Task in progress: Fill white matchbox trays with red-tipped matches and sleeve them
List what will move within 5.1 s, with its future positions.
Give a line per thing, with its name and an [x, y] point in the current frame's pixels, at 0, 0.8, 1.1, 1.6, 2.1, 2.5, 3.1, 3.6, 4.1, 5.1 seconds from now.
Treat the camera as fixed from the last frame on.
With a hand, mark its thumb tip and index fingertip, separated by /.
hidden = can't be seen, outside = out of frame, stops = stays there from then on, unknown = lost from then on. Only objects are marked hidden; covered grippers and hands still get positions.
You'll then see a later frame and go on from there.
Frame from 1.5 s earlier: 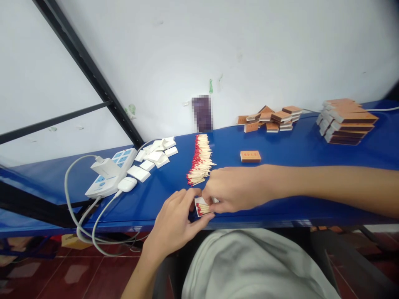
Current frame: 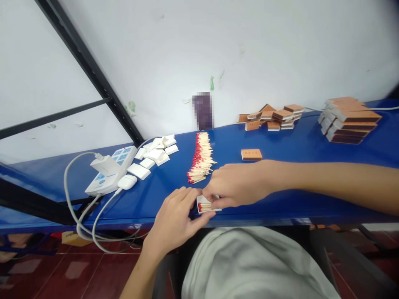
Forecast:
single red-tipped match: hidden [222, 179] [213, 196] [206, 198] hidden hidden hidden hidden hidden hidden
left hand: [212, 212]/[205, 201] [210, 210]/[203, 196] [212, 210]/[204, 197] [211, 211]/[203, 199] [209, 209]/[202, 194] [212, 210]/[203, 200] [213, 211]/[204, 200] [212, 211]/[206, 200] [204, 208]/[201, 191] [182, 182]/[184, 183]
right hand: [215, 204]/[222, 205] [232, 180]/[234, 178] [226, 193]/[230, 193] [217, 200]/[231, 204] [221, 205]/[235, 211] [216, 200]/[230, 205] [216, 205]/[222, 212] [214, 192]/[215, 199] [208, 182]/[206, 185] [210, 184]/[206, 189]

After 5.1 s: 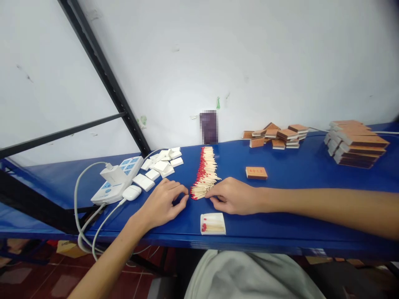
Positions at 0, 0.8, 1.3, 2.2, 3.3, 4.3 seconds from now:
left hand: [187, 196]/[189, 198] [190, 199]/[188, 206] [183, 204]/[171, 223] [190, 204]/[193, 202] [190, 205]/[199, 198] [189, 205]/[196, 200]

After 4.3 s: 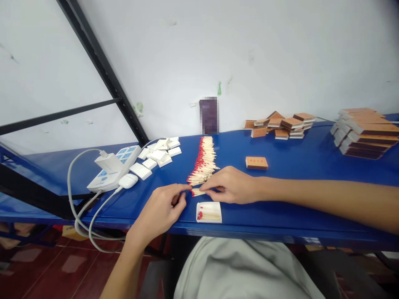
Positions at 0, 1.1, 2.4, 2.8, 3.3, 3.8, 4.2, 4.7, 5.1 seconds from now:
right hand: [211, 192]/[202, 196] [210, 193]/[201, 196] [208, 189]/[198, 185] [209, 189]/[202, 190] [209, 188]/[203, 190] [210, 188]/[205, 191] [209, 186]/[208, 191] [209, 189]/[206, 194] [209, 189]/[203, 192]

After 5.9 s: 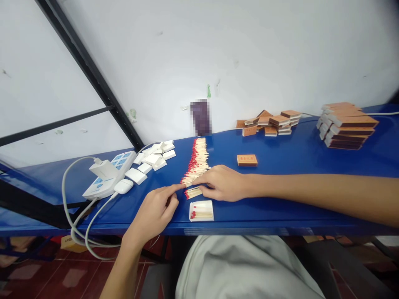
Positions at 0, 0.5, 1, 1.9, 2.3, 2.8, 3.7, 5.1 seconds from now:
left hand: [176, 195]/[187, 186] [177, 194]/[188, 185] [177, 195]/[187, 191] [188, 198]/[188, 195] [189, 196]/[189, 194] [189, 195]/[190, 194] [186, 195]/[187, 199] [189, 203]/[195, 205]
right hand: [201, 189]/[192, 188] [201, 189]/[199, 192] [201, 188]/[204, 193] [200, 193]/[199, 195] [200, 191]/[199, 195] [202, 191]/[202, 196] [202, 190]/[201, 194] [203, 190]/[204, 194]

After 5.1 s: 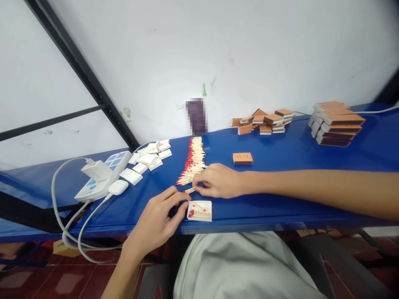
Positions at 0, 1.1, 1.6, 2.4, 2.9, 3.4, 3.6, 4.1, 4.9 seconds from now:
left hand: [186, 203]/[192, 204] [185, 204]/[183, 216] [200, 216]/[198, 210] [203, 216]/[209, 197] [199, 214]/[208, 207] [175, 192]/[184, 190] [179, 187]/[184, 189] [187, 193]/[191, 197] [184, 190]/[186, 195]

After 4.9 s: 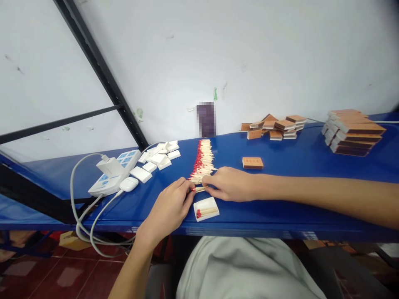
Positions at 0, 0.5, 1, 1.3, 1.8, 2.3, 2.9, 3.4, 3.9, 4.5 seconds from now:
small bunch of red-tipped matches: [199, 189] [199, 188] [200, 189] [201, 188] [200, 187] [202, 200] [205, 207] [205, 206] hidden hidden
left hand: [194, 190]/[195, 196] [195, 190]/[194, 197] [195, 190]/[194, 197] [197, 190]/[195, 197] [196, 189]/[193, 197] [200, 204]/[197, 212] [197, 213]/[196, 211] [203, 215]/[204, 201] [204, 217]/[204, 207] [184, 189]/[185, 185]
right hand: [208, 190]/[210, 191] [206, 189]/[209, 188] [206, 190]/[209, 189] [205, 190]/[208, 188] [204, 188]/[207, 187] [213, 201]/[219, 204] [215, 206]/[215, 204] [207, 208]/[212, 207] [209, 203]/[215, 207] [207, 186]/[215, 192]

